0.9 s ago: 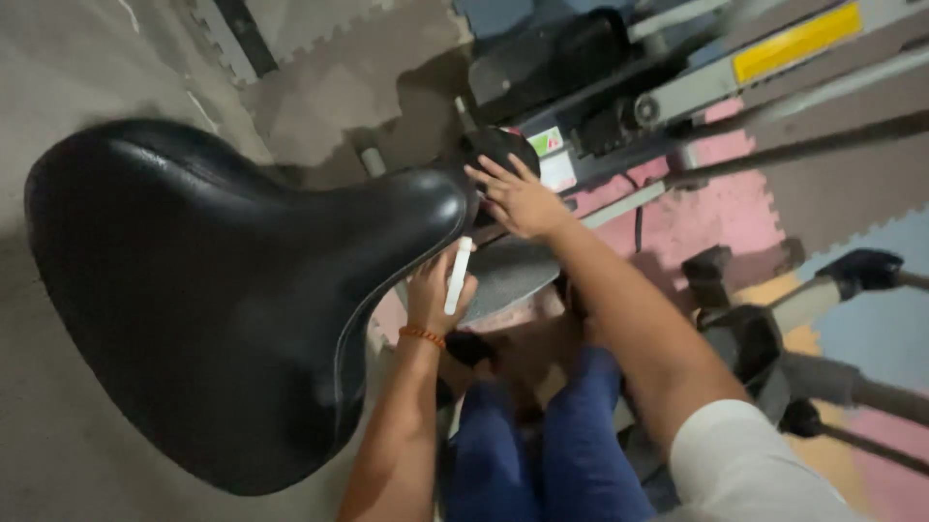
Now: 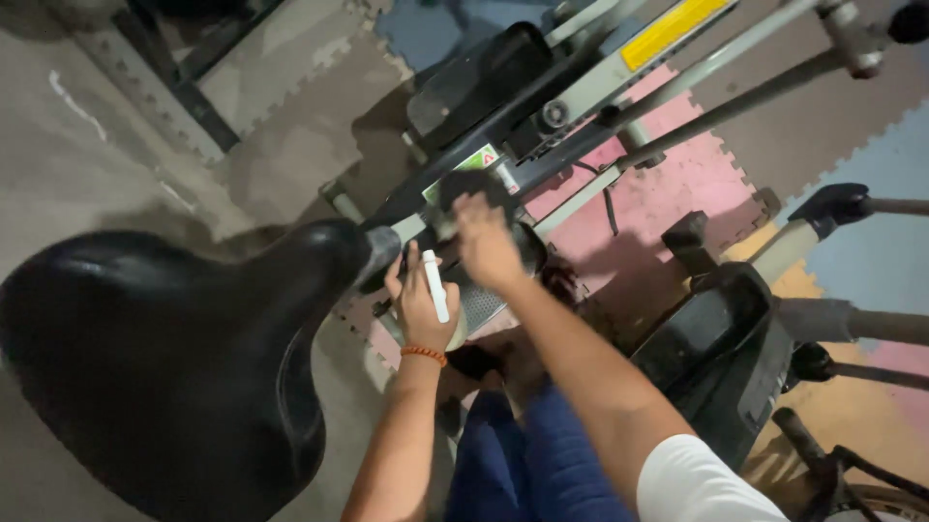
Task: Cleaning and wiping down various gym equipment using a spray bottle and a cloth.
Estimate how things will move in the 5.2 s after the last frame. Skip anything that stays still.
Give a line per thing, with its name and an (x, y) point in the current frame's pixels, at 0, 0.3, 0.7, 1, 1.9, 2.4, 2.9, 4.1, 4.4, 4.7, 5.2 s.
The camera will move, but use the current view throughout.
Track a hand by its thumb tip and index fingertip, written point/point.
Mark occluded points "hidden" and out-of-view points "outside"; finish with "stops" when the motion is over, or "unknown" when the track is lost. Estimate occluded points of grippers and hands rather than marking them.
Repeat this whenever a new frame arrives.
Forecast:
white spray bottle: (438, 293) (438, 292) (506, 279) (517, 222) (509, 224) (528, 219) (530, 226) (534, 218) (527, 226) (553, 209) (556, 203)
dark maroon cloth: (473, 199) (515, 182) (757, 14) (585, 106) (524, 226) hidden hidden (563, 183) (577, 169) (596, 136) (637, 148)
left hand: (443, 282)/(440, 261) (443, 283)/(441, 265) (517, 272)/(501, 243) (533, 228)/(526, 194) (521, 225)/(513, 191) (542, 219)/(554, 197) (541, 224)/(544, 202) (543, 217)/(550, 193) (547, 223)/(548, 196) (566, 208)/(565, 179) (567, 203)/(569, 174)
right hand: (472, 235)/(459, 204) (534, 214)/(522, 216) (723, 70)/(754, 31) (572, 151)/(575, 112) (564, 166)/(552, 188) (583, 162)/(548, 164) (597, 154)/(561, 153) (593, 171)/(563, 163) (568, 178)/(569, 174) (584, 156)/(589, 138) (649, 141)/(647, 148)

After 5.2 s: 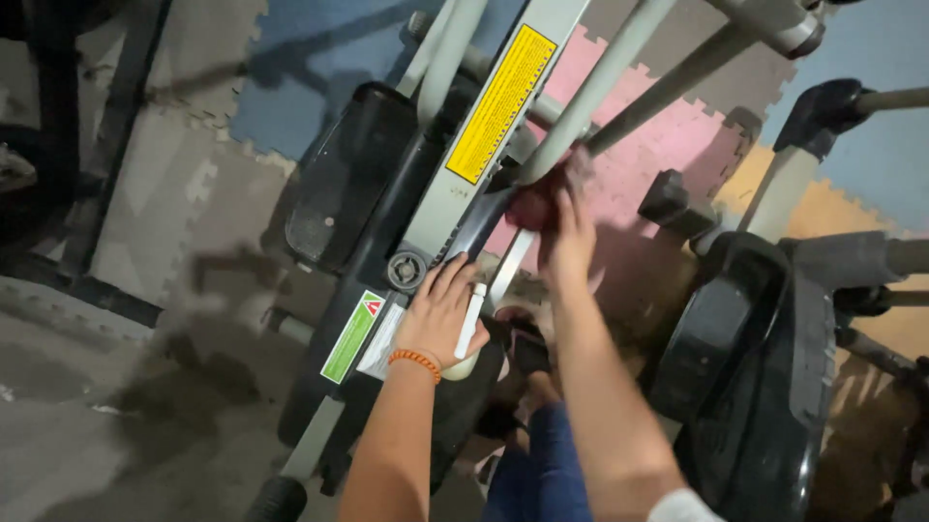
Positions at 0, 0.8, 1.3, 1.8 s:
dark maroon cloth: (544, 200) (534, 156) (520, 218) (509, 265)
right hand: (553, 193)/(558, 190) (505, 148)/(507, 152) (482, 190)/(468, 206) (516, 272)/(514, 257)

